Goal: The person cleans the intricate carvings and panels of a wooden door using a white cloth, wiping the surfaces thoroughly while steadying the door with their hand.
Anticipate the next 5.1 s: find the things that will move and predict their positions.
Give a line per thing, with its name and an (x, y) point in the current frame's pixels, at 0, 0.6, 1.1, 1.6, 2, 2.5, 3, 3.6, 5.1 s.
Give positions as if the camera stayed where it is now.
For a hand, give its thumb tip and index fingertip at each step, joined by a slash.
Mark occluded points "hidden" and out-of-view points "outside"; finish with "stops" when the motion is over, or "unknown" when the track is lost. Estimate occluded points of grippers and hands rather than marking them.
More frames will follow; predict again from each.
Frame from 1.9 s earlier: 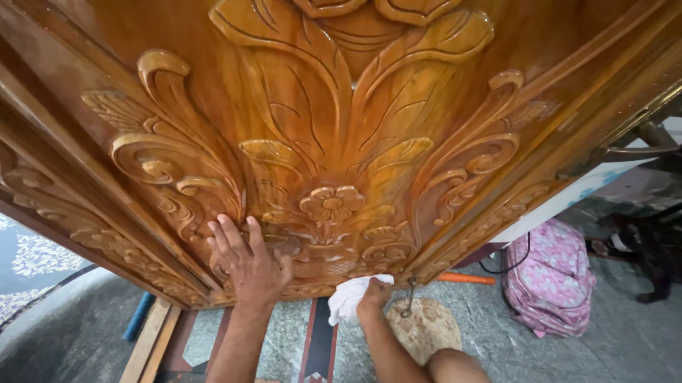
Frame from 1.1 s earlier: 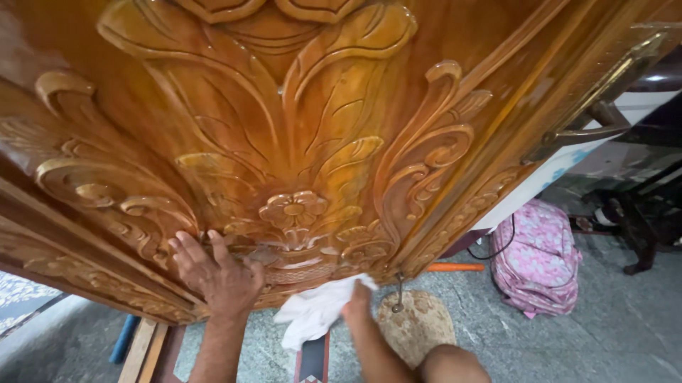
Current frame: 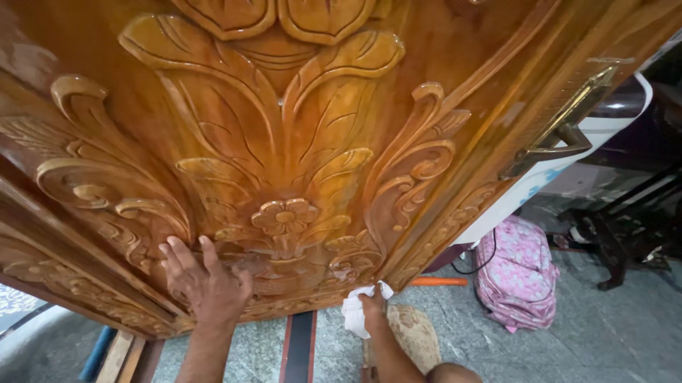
white cloth: (359, 306) (390, 267) (459, 192) (428, 229) (466, 229) (535, 173) (515, 202) (447, 220) (451, 231)
right hand: (357, 289)/(375, 274) (410, 245)/(419, 231) (438, 160)/(494, 123) (402, 227)/(430, 204) (519, 211)/(546, 197) (499, 150)/(540, 121) (530, 189)/(596, 175) (469, 202)/(491, 192) (426, 227)/(454, 219)

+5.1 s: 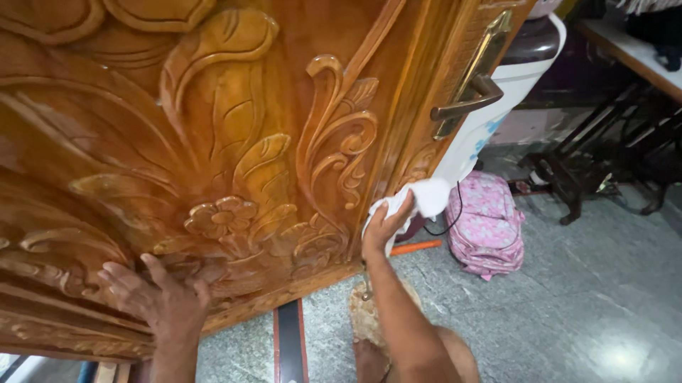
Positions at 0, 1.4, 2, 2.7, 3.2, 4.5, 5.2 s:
white cloth: (410, 204) (358, 272) (351, 269) (393, 213) (331, 289) (287, 289) (268, 300)
left hand: (191, 269)/(142, 258) (192, 279)/(145, 258) (189, 272)/(145, 250) (192, 281)/(149, 250) (199, 282)/(160, 251) (214, 303)/(182, 276) (242, 309)/(246, 289)
right hand: (386, 204)/(411, 192) (351, 260)/(365, 255) (364, 243)/(370, 240) (362, 211)/(379, 197) (348, 251)/(351, 249) (302, 250)/(294, 237) (290, 262)/(283, 255)

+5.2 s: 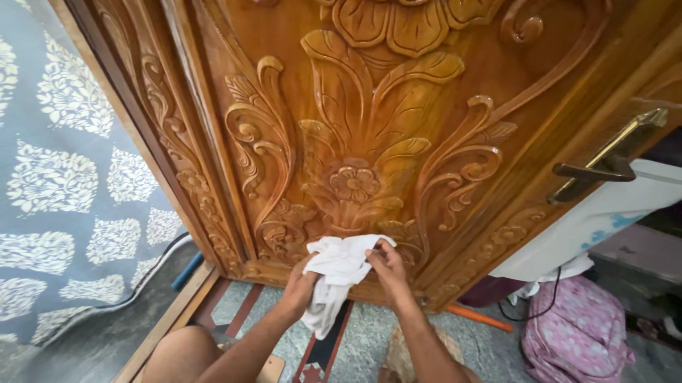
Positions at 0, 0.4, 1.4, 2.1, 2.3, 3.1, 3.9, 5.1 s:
white cloth: (339, 271) (312, 205) (306, 241) (317, 289) (272, 270) (240, 243) hidden (340, 297)
left hand: (320, 265)/(329, 254) (280, 193)/(275, 166) (348, 240)/(326, 223) (300, 267)/(291, 260) (253, 252)/(246, 253) (271, 242)/(259, 236) unknown
right hand: (368, 252)/(365, 245) (378, 244)/(379, 230) (401, 232)/(440, 207) (403, 234)/(444, 207) (401, 234)/(444, 205) (402, 233)/(445, 205) (405, 236)/(447, 208) (398, 250)/(440, 214)

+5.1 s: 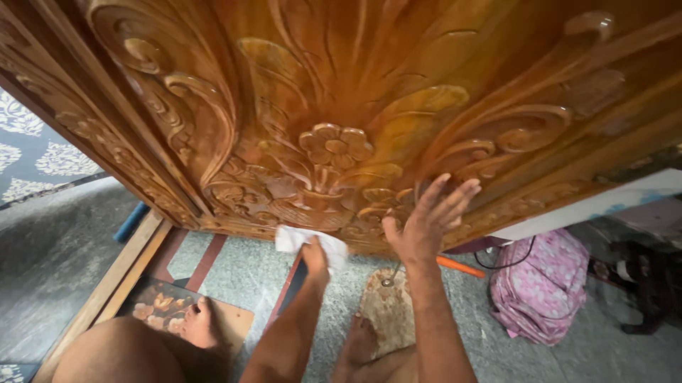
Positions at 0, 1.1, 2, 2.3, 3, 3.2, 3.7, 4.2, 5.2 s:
white cloth: (314, 246) (335, 227) (409, 224) (345, 249) (405, 201) (428, 148) (602, 69) (450, 188) (608, 75)
left hand: (321, 236)/(311, 233) (324, 236)/(330, 227) (259, 191)/(203, 140) (262, 194)/(209, 142) (249, 198)/(205, 135) (244, 200)/(203, 137) (241, 197)/(208, 136) stops
right hand: (387, 214)/(448, 175) (324, 258)/(340, 227) (400, 219)/(418, 215) (371, 238)/(381, 235) (374, 202)/(412, 192) (380, 146)/(435, 136) (497, 55)/(593, 20) (417, 175)/(466, 160) (570, 68)/(640, 46)

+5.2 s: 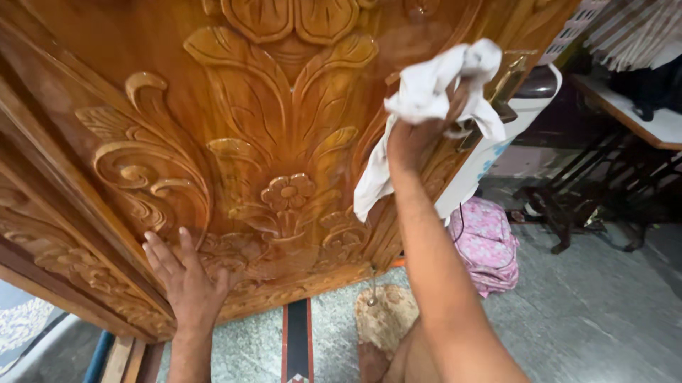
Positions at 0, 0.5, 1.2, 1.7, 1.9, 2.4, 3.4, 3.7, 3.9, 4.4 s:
white cloth: (432, 96) (381, 209) (355, 219) (362, 185) (364, 222) (349, 272) (337, 206) (321, 241) (304, 288) (306, 296)
left hand: (224, 269)/(183, 230) (228, 265)/(184, 230) (227, 267)/(184, 232) (225, 266)/(187, 229) (228, 266)/(191, 229) (230, 265)/(191, 234) (223, 273)/(193, 236) (223, 269)/(193, 237) (226, 269)/(192, 242) (312, 302)/(299, 266)
right hand: (412, 98)/(437, 78) (379, 199)/(390, 189) (350, 225)/(369, 208) (346, 191)/(374, 172) (354, 222)/(379, 207) (356, 262)/(366, 251) (344, 196)/(356, 179) (316, 243)/(330, 222) (309, 278)/(310, 260) (315, 266)/(300, 269)

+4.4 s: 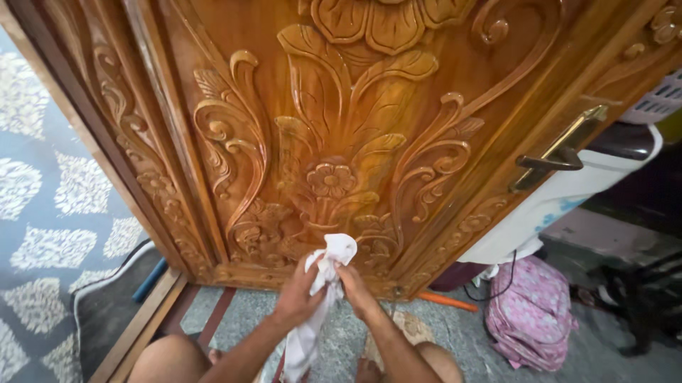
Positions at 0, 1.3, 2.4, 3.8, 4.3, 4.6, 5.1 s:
white cloth: (323, 285) (290, 254) (232, 98) hidden (212, 192) (219, 232) (121, 29)
left hand: (326, 290)/(324, 254) (314, 261)/(305, 250) (259, 52)/(242, 28) unknown
right hand: (340, 264)/(326, 263) (392, 234)/(413, 215) (391, 236)/(415, 217) (384, 236)/(412, 215) stops

